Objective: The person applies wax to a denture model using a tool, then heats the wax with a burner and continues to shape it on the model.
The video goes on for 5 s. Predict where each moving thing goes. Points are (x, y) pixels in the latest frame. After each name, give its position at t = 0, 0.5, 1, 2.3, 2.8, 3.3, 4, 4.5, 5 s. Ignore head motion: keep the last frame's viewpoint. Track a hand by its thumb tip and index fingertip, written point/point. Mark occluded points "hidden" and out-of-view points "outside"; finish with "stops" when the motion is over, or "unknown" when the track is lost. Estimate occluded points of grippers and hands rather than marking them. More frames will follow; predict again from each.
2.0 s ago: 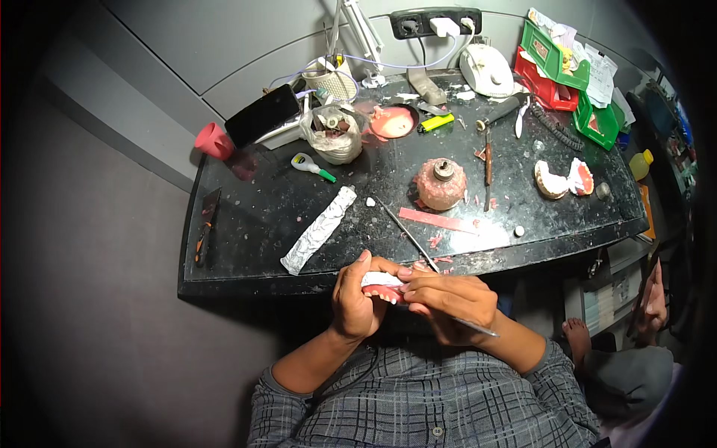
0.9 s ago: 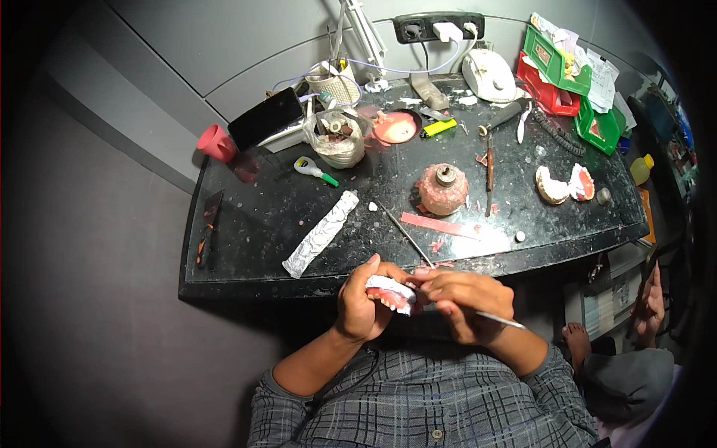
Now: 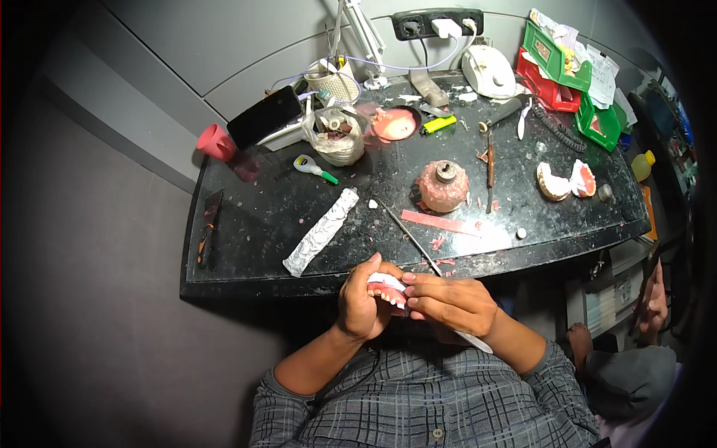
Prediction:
flat steel wax knife: (451, 327) (461, 304) (457, 310) (470, 306) (472, 302) (464, 313) (472, 306) (449, 325) (454, 319)
left hand: (367, 255)/(401, 278) (368, 258)/(402, 281) (363, 255)/(404, 277) (421, 332)/(399, 256) (416, 332)/(395, 251) unknown
right hand: (412, 309)/(416, 298) (426, 295)/(428, 287) (416, 306)/(418, 294) (427, 296)/(432, 286) (428, 293)/(431, 285) (424, 297)/(426, 291) (432, 311)/(432, 292) (412, 322)/(408, 305) (417, 312)/(414, 297)

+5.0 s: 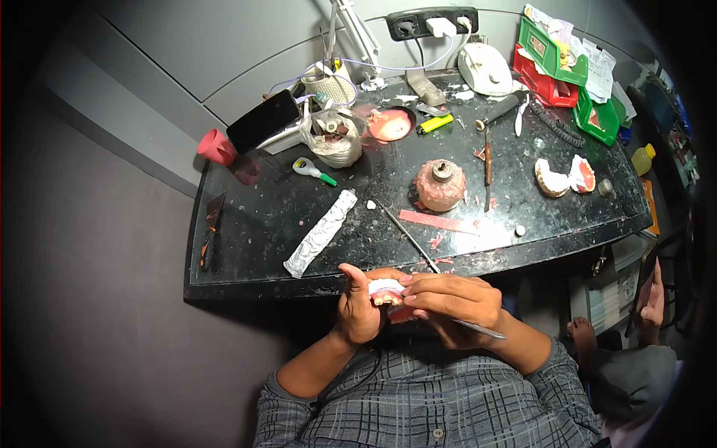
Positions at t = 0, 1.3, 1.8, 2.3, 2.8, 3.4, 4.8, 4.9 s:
white denture model with pink wax and teeth: (388, 295) (395, 305) (396, 301) (394, 297) (391, 275) (381, 274) (378, 298) (378, 297)
flat steel wax knife: (451, 318) (456, 316) (486, 285) (457, 306) (495, 261) (476, 280) (450, 323) (449, 323)
left hand: (337, 265)/(410, 282) (351, 250)/(417, 294) (347, 249)/(417, 297) (342, 247)/(414, 284) (369, 273)/(410, 250) (373, 287)/(399, 246) (362, 277)/(384, 286) (362, 278)/(384, 286)
right hand: (416, 311)/(411, 296) (420, 298)/(417, 289) (445, 277)/(439, 269) (418, 300)/(415, 289) (476, 252)/(462, 249) (442, 278)/(442, 261) (411, 315)/(412, 305) (411, 315)/(412, 304)

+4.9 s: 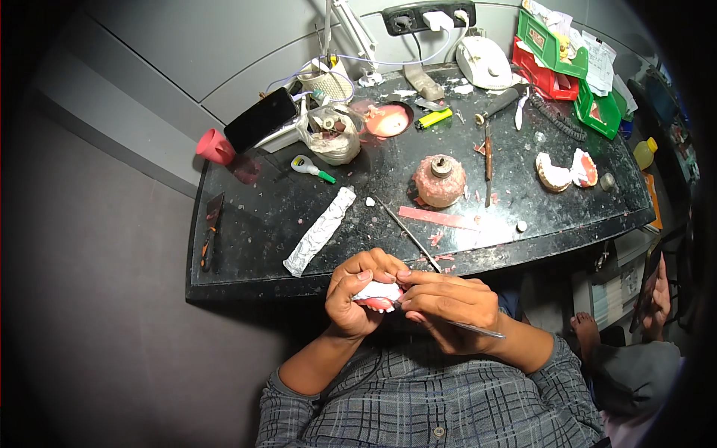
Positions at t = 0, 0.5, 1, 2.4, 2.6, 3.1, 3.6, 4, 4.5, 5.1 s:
white denture model with pink wax and teeth: (378, 296) (377, 295) (380, 296) (390, 270) (395, 278) (390, 292) (390, 295) (389, 298) (386, 298) (392, 293)
flat steel wax knife: (449, 321) (450, 329) (460, 313) (501, 274) (511, 260) (468, 297) (461, 306) (458, 306) (460, 309) (470, 299)
left hand: (361, 276)/(383, 284) (357, 275)/(377, 282) (363, 273)/(382, 283) (368, 273)/(402, 244) (417, 303)/(394, 249) (390, 305)/(376, 255) (389, 306)/(382, 265) (388, 307)/(385, 273) (384, 306)/(374, 274) (398, 308)/(367, 256)
right hand: (411, 313)/(412, 303) (411, 312)/(411, 304) (417, 309)/(418, 301) (479, 265)/(473, 256) (485, 257)/(479, 249) (427, 294)/(429, 280) (427, 301)/(422, 292) (426, 304)/(421, 290) (421, 301)/(419, 290) (429, 291)/(431, 283)

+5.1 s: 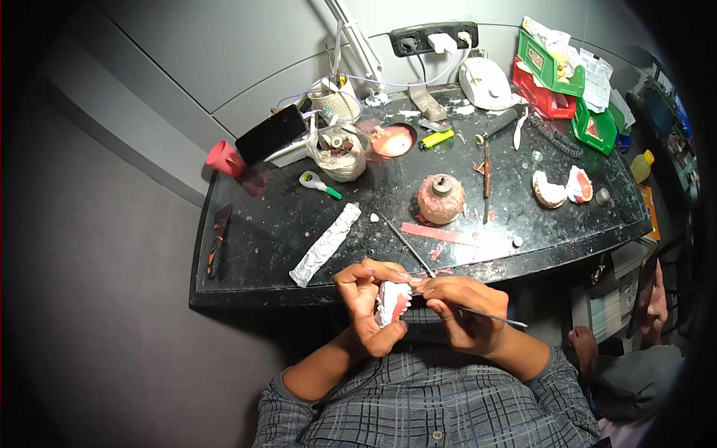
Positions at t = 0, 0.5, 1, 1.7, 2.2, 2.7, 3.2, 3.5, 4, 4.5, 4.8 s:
white denture model with pink wax and teeth: (393, 304) (393, 305) (391, 309) (392, 307) (390, 305) (392, 304) (395, 302) (381, 314) (373, 313) stops
flat steel wax knife: (467, 309) (465, 308) (466, 310) (466, 305) (459, 325) (461, 321) (460, 310) (469, 293) (455, 328) (449, 327) (447, 327)
left hand: (399, 318)/(371, 268) (396, 320)/(367, 261) (397, 338)/(361, 240) (395, 324)/(368, 256) (415, 314)/(369, 277) (412, 311)/(371, 270) (398, 306)/(379, 273) (375, 323)/(389, 260) (343, 285)/(377, 270) (341, 278)/(376, 279) (341, 278)/(375, 280)
right hand: (429, 301)/(431, 294) (425, 308)/(425, 300) (425, 310)/(426, 303) (430, 306)/(430, 299) (421, 311)/(422, 304) (423, 309)/(423, 300) (420, 308)/(419, 301) (451, 302)/(451, 295) (415, 332)/(414, 316) (409, 334)/(407, 324) (408, 335)/(405, 323)

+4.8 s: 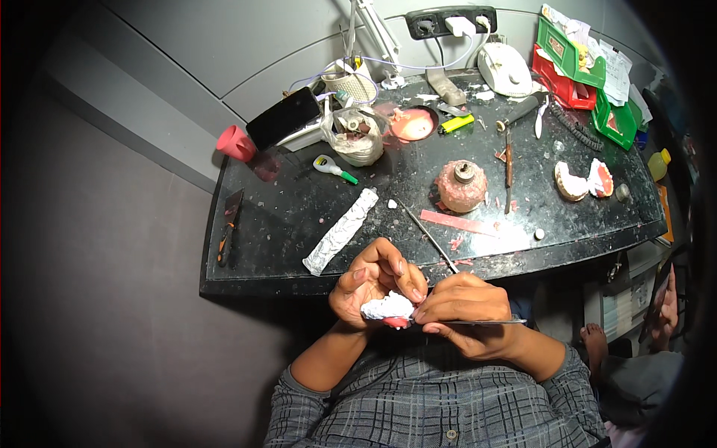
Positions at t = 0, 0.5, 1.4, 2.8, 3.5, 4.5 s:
white denture model with pink wax and teeth: (388, 309) (388, 309) (391, 305) (404, 292) (402, 289) (406, 283)
flat steel wax knife: (466, 323) (466, 323) (468, 323) (472, 309) (469, 316) (465, 321)
left hand: (358, 268)/(393, 271) (357, 266)/(396, 268) (361, 264)/(397, 263) (381, 328)/(389, 279) (371, 316)/(384, 277) (360, 288)/(385, 265)
right hand: (425, 329)/(424, 317) (426, 325)/(422, 315) (427, 321)/(427, 309) (435, 297)/(435, 290) (433, 298)/(432, 291) (429, 302)/(431, 293)

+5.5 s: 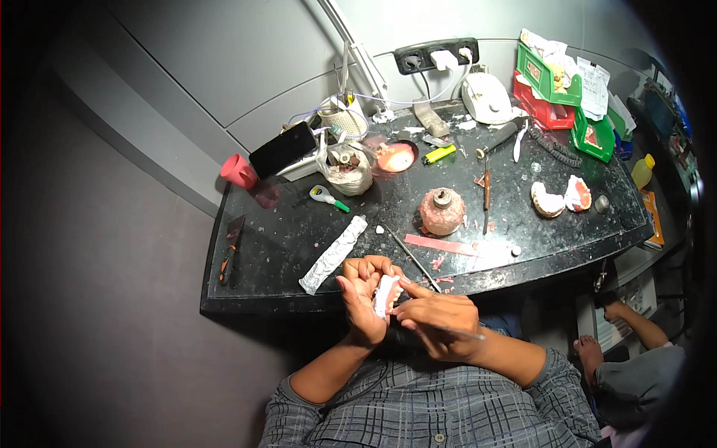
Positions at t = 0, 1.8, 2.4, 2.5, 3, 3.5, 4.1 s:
white denture model with pink wax and teeth: (387, 297) (395, 318) (414, 339) (415, 337) (415, 334) (411, 333) (407, 336)
flat steel wax knife: (446, 327) (471, 318) (464, 336) (464, 335) (461, 337) stops
left hand: (333, 278)/(368, 276) (358, 255)/(405, 301) (393, 264)/(449, 314) (392, 265)/(450, 313) (390, 264)/(440, 318) (393, 267)/(430, 322) (406, 279)/(428, 319)
right hand: (408, 317)/(405, 311) (431, 319)/(429, 309) (425, 338)/(423, 330) (426, 336)/(423, 329) (429, 334)/(423, 328) stops

